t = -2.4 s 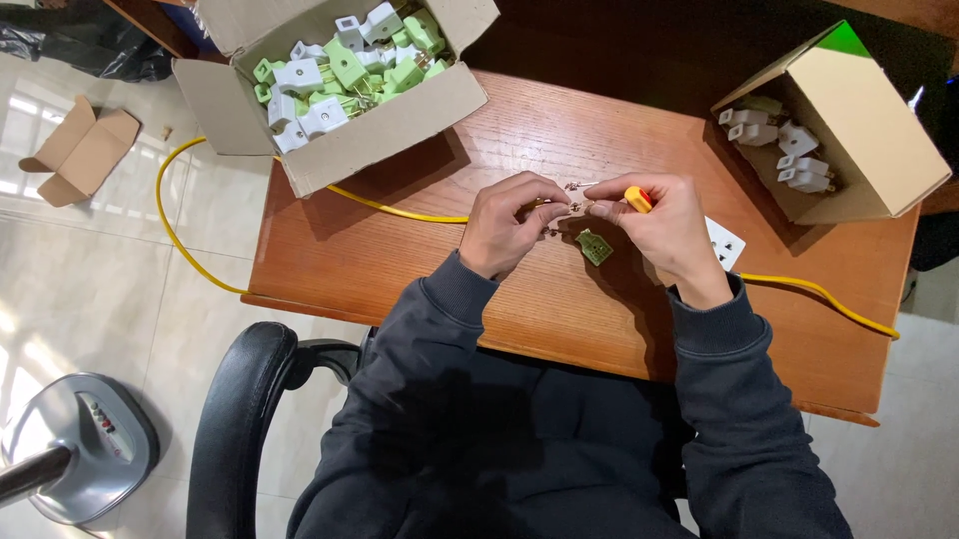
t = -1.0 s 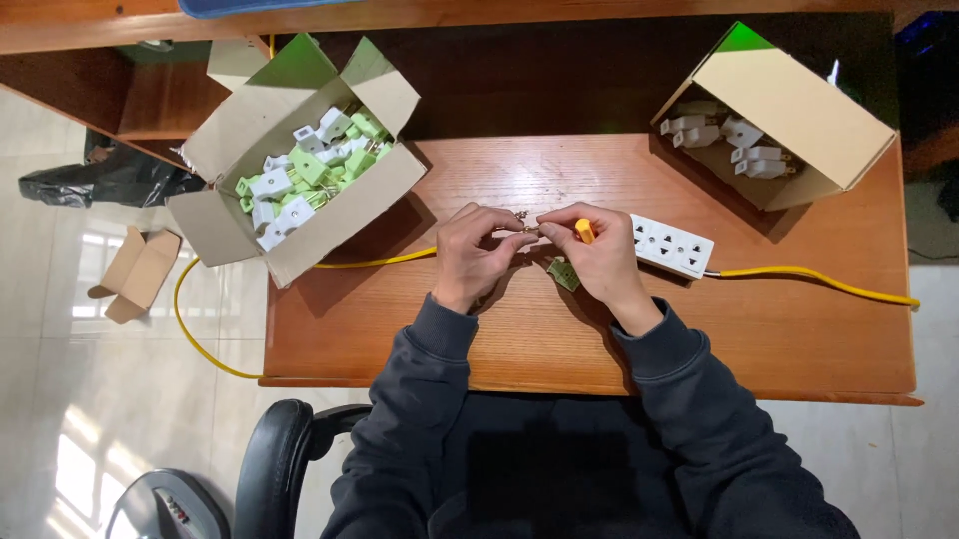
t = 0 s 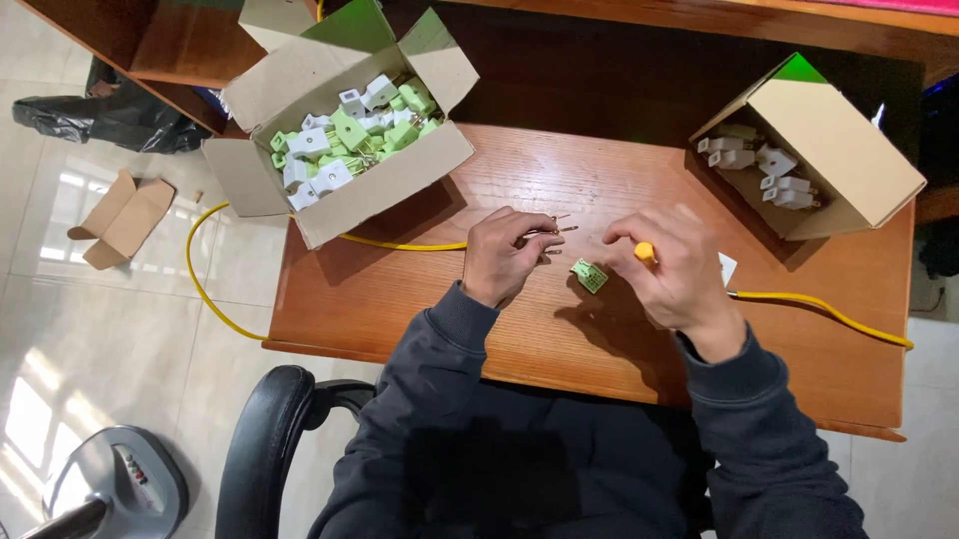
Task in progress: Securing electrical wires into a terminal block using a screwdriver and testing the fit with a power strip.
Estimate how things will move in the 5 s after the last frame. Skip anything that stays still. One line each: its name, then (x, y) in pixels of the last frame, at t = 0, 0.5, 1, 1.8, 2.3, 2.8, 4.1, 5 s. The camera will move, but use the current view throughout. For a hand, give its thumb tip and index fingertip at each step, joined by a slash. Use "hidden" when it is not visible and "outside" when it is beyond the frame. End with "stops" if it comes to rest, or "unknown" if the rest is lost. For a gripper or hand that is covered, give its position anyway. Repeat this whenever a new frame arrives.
red and yellow screwdriver: (644, 253) (602, 250) (618, 249) (586, 239) (575, 231) (589, 222) (581, 215) (582, 214)
right hand: (600, 248)/(601, 241) (598, 249)/(601, 239) (610, 235)/(626, 237) (577, 243)/(586, 243) (556, 243)/(573, 213) (567, 226)/(584, 206) (565, 230)/(587, 202) (567, 230)/(581, 198)

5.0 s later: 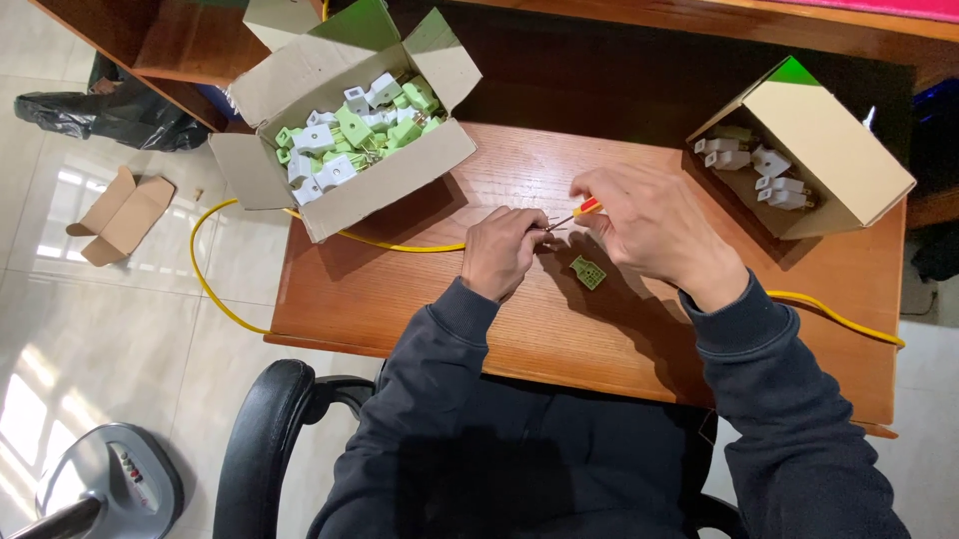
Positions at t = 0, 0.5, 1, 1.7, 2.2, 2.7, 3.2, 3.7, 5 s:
right hand: (566, 224)/(581, 194) (566, 222)/(581, 214) (568, 224)/(590, 203) (557, 228)/(586, 205) (549, 224)/(584, 203) (550, 224)/(580, 202) (554, 231)/(586, 203) (549, 231)/(572, 208) (551, 236)/(579, 212)

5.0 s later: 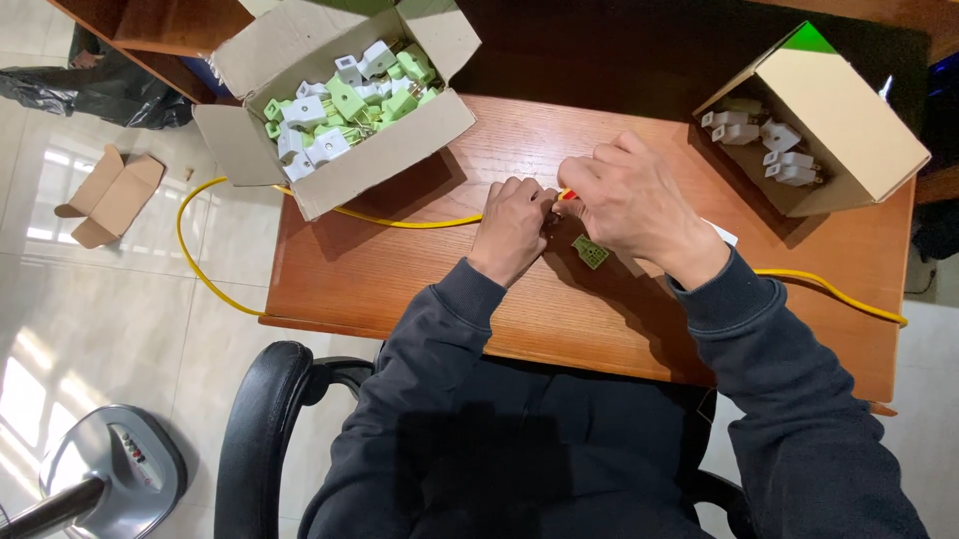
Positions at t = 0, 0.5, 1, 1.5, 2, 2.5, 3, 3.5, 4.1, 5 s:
red and yellow screwdriver: (566, 195) (571, 198) (574, 202) (613, 199) (588, 191) (589, 188) (595, 195) stops
green plug casing half: (590, 252) (590, 252) (590, 252) (590, 252) (590, 252) (590, 252) (590, 252) (573, 244) (550, 220) (547, 218)
left hand: (537, 218)/(548, 207) (537, 221)/(549, 206) (538, 226)/(547, 207) (555, 210)/(557, 193) (546, 200)/(559, 195) (548, 208)/(553, 186) (557, 216)/(562, 203) (540, 205)/(543, 190) (548, 220)/(552, 205) (549, 225)/(552, 205)
right hand: (550, 215)/(580, 189) (543, 215)/(573, 196) (547, 213)/(577, 191) (618, 207)/(625, 193) (580, 197)/(570, 203) (580, 193)/(572, 204) (582, 233)/(587, 222) (580, 260)/(585, 234) (573, 213)/(561, 216) (579, 213)/(568, 219)

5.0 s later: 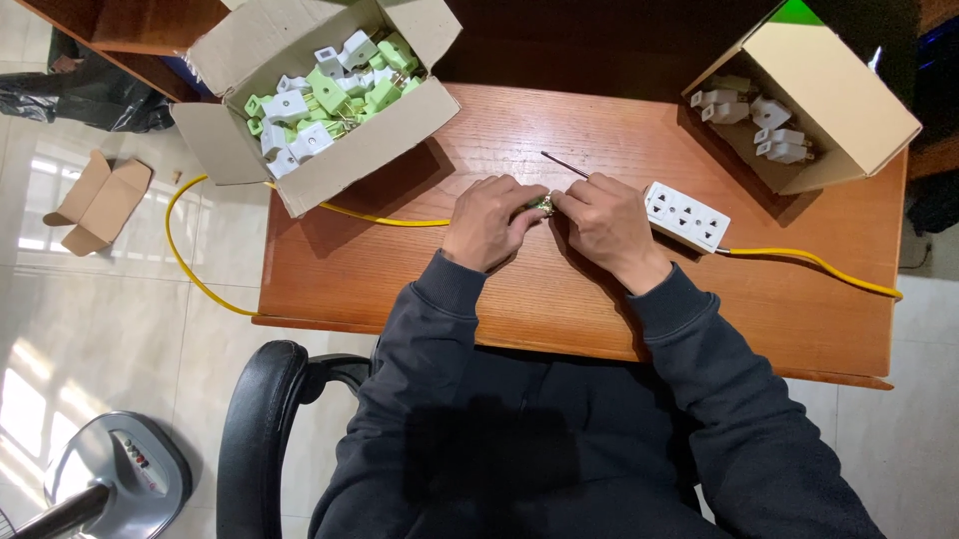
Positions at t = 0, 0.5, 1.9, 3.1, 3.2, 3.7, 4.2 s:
left hand: (542, 212)/(544, 192) (547, 216)/(545, 203) (546, 214)/(545, 198) (544, 215)/(546, 201) (544, 216)/(545, 200) (537, 226)/(534, 190) (502, 273)/(486, 241)
right hand: (572, 199)/(561, 205) (569, 201)/(564, 210) (567, 195)/(557, 198) (562, 205)/(562, 198) (550, 216)/(551, 195) (545, 215)/(548, 210) (540, 220)/(548, 192)

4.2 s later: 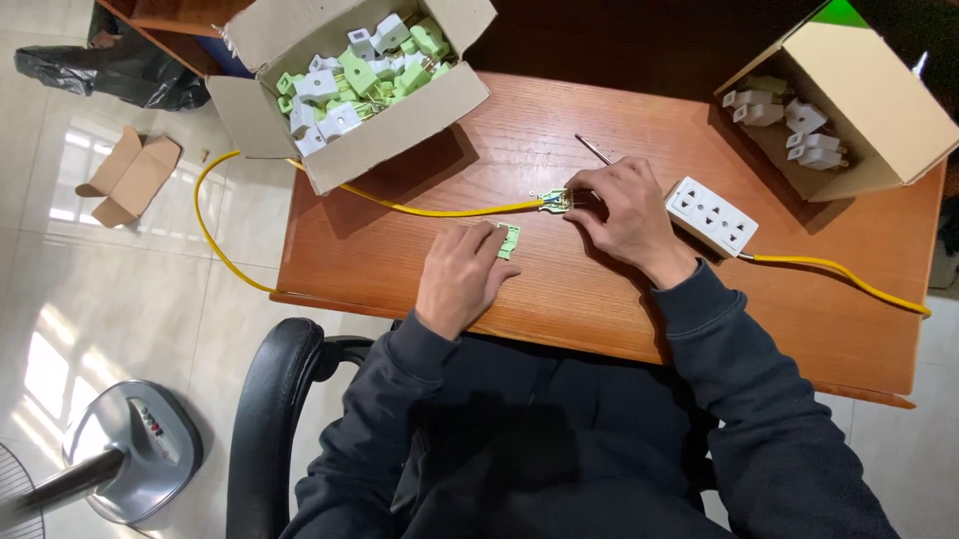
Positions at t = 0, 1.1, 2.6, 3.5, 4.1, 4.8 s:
yellow power cable: (405, 210) (401, 207) (399, 209) (393, 214) (358, 233) (360, 228)
green plug casing half: (508, 240) (566, 202) (556, 206) (553, 212) (511, 207) (518, 198)
left hand: (519, 264)/(505, 231) (564, 215)/(561, 185) (539, 212)/(543, 209) (549, 230)/(552, 204) (513, 217)/(518, 207) (525, 210)/(519, 200)
right hand: (560, 213)/(570, 185) (572, 216)/(574, 160) (559, 217)/(566, 213) (565, 213)/(565, 215) (607, 202)/(595, 198) (641, 222)/(632, 228)

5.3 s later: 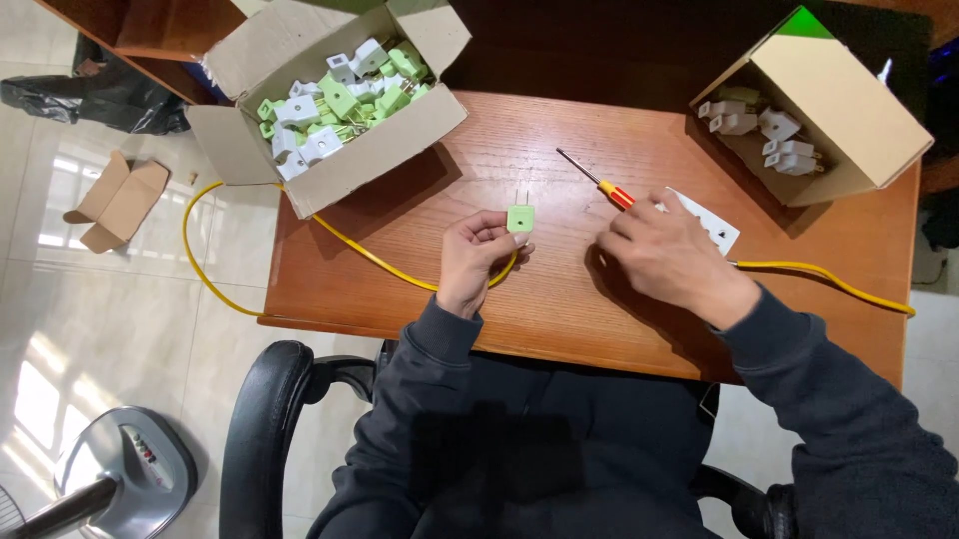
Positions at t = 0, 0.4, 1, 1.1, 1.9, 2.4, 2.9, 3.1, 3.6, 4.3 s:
left hand: (526, 234)/(517, 221) (523, 233)/(515, 223) (525, 236)/(516, 225) (529, 238)/(519, 226) (537, 251)/(528, 227) (525, 239)/(518, 222) (505, 232)/(495, 205) (511, 236)/(499, 206) (521, 236)/(507, 215) (519, 231)/(511, 215)
right hand: (622, 241)/(616, 244) (639, 234)/(629, 228) (627, 232)/(624, 237) (607, 240)/(606, 241) (533, 245)/(530, 237) (527, 232)/(534, 210) (514, 226)/(519, 225) (523, 227)/(526, 219) (517, 221)/(511, 222) (532, 207)/(514, 208)

